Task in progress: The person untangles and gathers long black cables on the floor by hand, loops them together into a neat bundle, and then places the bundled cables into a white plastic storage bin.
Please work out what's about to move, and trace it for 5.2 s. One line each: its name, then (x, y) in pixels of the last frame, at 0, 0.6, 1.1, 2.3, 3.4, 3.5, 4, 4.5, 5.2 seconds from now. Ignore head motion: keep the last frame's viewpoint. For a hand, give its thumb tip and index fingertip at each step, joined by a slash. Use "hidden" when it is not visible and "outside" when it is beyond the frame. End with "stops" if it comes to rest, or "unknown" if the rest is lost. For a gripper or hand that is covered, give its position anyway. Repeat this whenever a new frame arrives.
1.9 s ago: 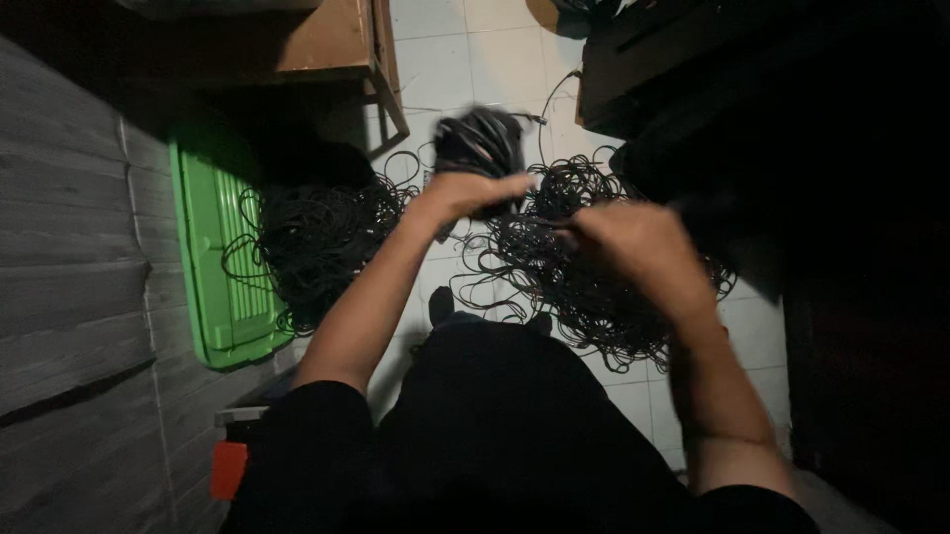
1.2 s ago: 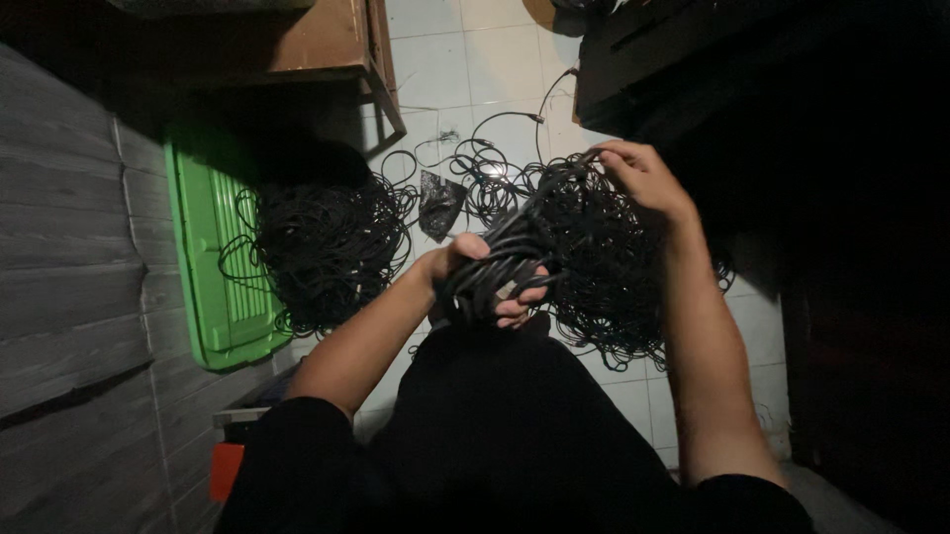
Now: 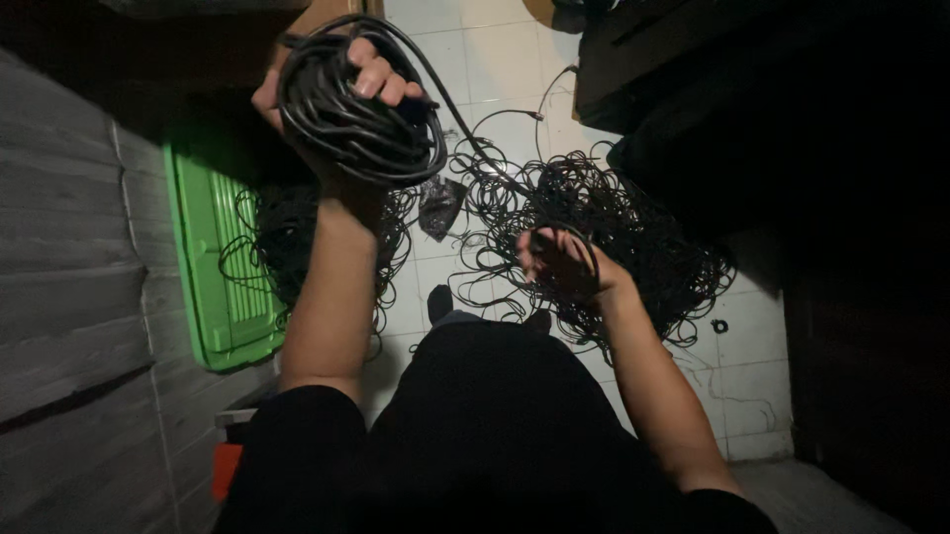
thick black cable coil: (356, 107) (290, 105) (516, 210) (411, 146) (400, 164) (380, 152) (518, 325) (380, 149) (541, 311)
left hand: (260, 87)/(356, 69) (213, 92)/(274, 73) (545, 209)/(542, 223) (408, 127)/(440, 117) (360, 177)/(422, 144) (418, 164)/(420, 169) (516, 292)/(556, 322) (305, 164)/(401, 129) (554, 260)/(567, 337)
right hand: (564, 227)/(523, 241) (585, 272)/(592, 287) (606, 236)/(619, 241) (542, 285)/(541, 278) (537, 301)/(547, 314) (541, 324)/(548, 328) (585, 230)/(583, 227) (561, 261)/(566, 267) (576, 245)/(559, 233)

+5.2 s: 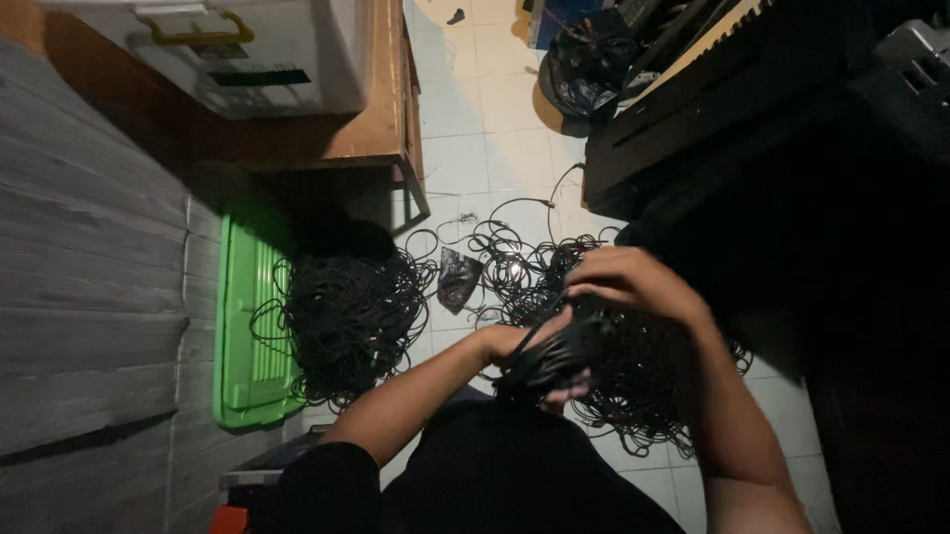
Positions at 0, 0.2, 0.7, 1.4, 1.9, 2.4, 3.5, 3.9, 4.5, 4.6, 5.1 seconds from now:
thick black cable coil: (552, 356) (536, 337) (515, 288) (496, 275) (535, 300) (565, 315) (539, 303) (575, 280) (597, 277) (597, 275) (510, 245)
left hand: (563, 310)/(577, 385) (545, 281)/(575, 355) (495, 222)/(527, 289) (457, 194)/(512, 236) (522, 237)/(566, 266) (549, 255)/(587, 285) (543, 249)/(571, 282) (510, 234)/(521, 250) (587, 282)/(576, 257) (588, 290)/(574, 262) (505, 242)/(493, 225)
right hand: (582, 293)/(567, 283) (559, 292)/(543, 282) (570, 284)/(533, 264) (524, 299)/(536, 241) (594, 303)/(567, 249) (613, 324)/(597, 267) (590, 317)/(552, 299) (608, 302)/(609, 250) (627, 294)/(636, 246) (623, 292)/(632, 243) (529, 253)/(547, 217)

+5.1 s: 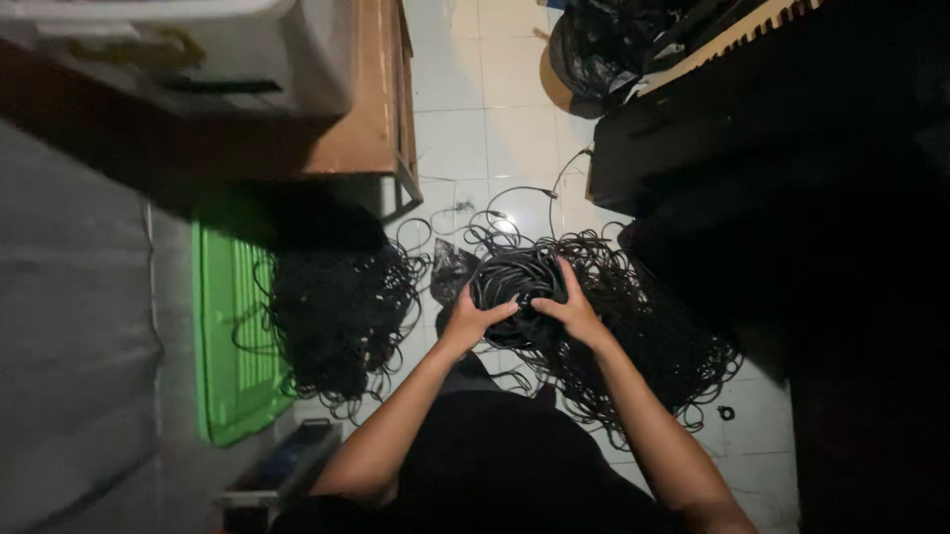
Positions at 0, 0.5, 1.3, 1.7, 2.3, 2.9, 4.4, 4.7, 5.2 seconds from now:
thick black cable coil: (518, 297) (462, 185) (534, 46) outside outside outside outside outside outside
left hand: (514, 305)/(501, 277) (444, 207)/(431, 171) (535, 51)/(505, 34) outside outside outside outside outside outside
right hand: (538, 304)/(559, 258) (493, 196)/(516, 156) (555, 61)/(565, 28) outside outside outside outside outside outside

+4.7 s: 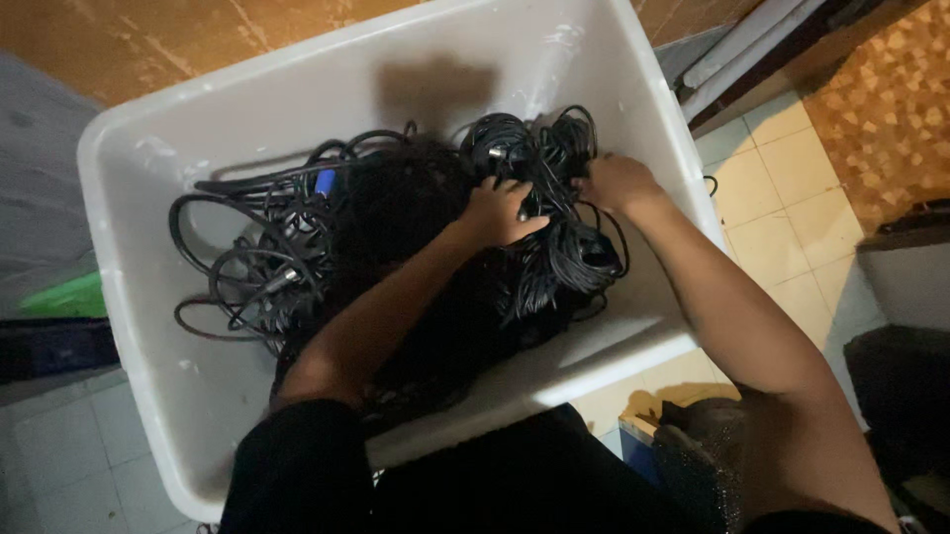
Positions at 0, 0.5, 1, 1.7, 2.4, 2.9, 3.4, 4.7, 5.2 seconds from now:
left hand: (545, 224)/(529, 185) (572, 314)/(553, 258) (508, 497)/(451, 470) outside outside outside outside outside outside
right hand: (575, 186)/(588, 181) (597, 314)/(585, 283) (536, 414)/(525, 404) outside outside outside outside outside outside

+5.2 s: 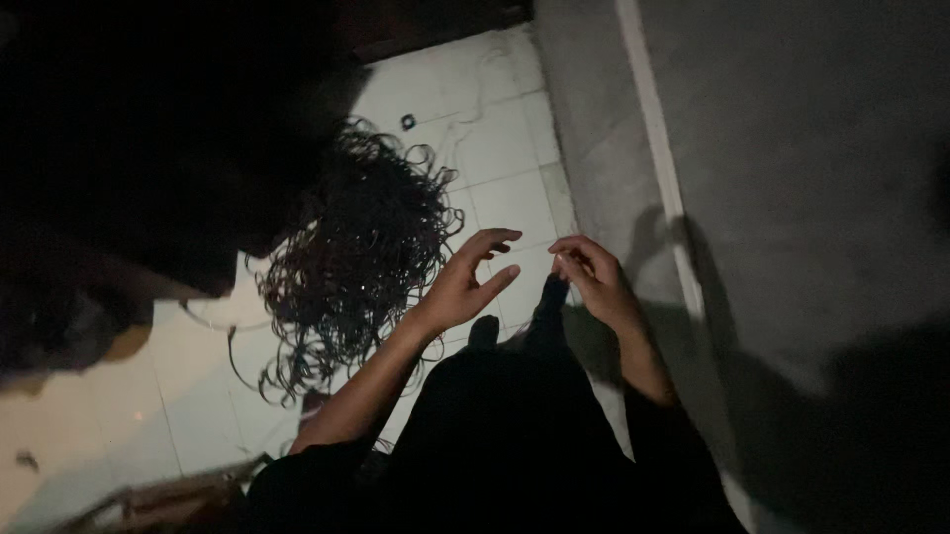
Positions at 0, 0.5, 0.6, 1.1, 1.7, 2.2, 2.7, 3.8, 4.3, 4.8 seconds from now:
thin black cable: hidden hidden hidden hidden hidden hidden (399, 233) (286, 238) (229, 323) (277, 291)
left hand: (519, 273)/(522, 237) (461, 221)/(437, 193) (426, 223)/(399, 197) (255, 239)/(233, 223) (268, 242)/(253, 242) (347, 237)/(346, 240) (385, 234)/(389, 237) (300, 235)/(295, 232) (311, 337)/(325, 335) (239, 304)/(271, 300)
right hand: (563, 256)/(553, 252) (484, 176)/(476, 182) (449, 176)/(444, 183) (307, 167)/(305, 171) (285, 165)/(285, 169) (368, 183)/(368, 183) (405, 217)/(407, 216) (212, 230)/(246, 235) (47, 279)/(90, 289) (214, 257)/(249, 268)

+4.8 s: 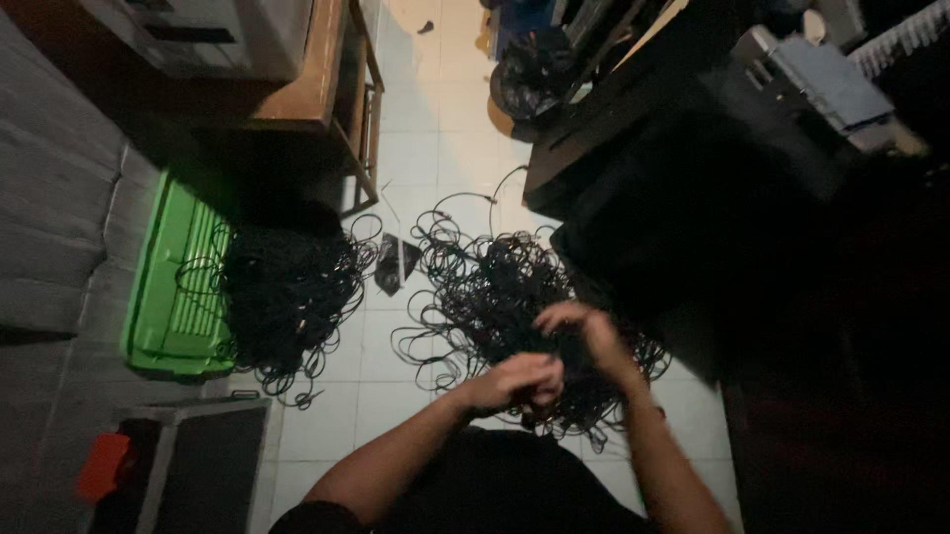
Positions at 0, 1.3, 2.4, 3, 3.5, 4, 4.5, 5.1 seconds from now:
thin black cable: (546, 371) (525, 340) (519, 350) (473, 325) (475, 302) (567, 381) (475, 332) (530, 411)
left hand: (549, 364)/(545, 386) (510, 292)/(507, 331) (521, 343)/(512, 369) (452, 280)/(454, 317) (441, 254)/(462, 283) (558, 350)/(558, 374) (440, 296)/(467, 316) (540, 393)/(537, 424)
right hand: (584, 311)/(565, 327) (587, 298)/(579, 303) (572, 297)/(567, 293) (513, 311)/(506, 316) (514, 345)/(518, 347) (595, 365)/(589, 356) (548, 386)/(545, 381) (564, 359)/(562, 351)

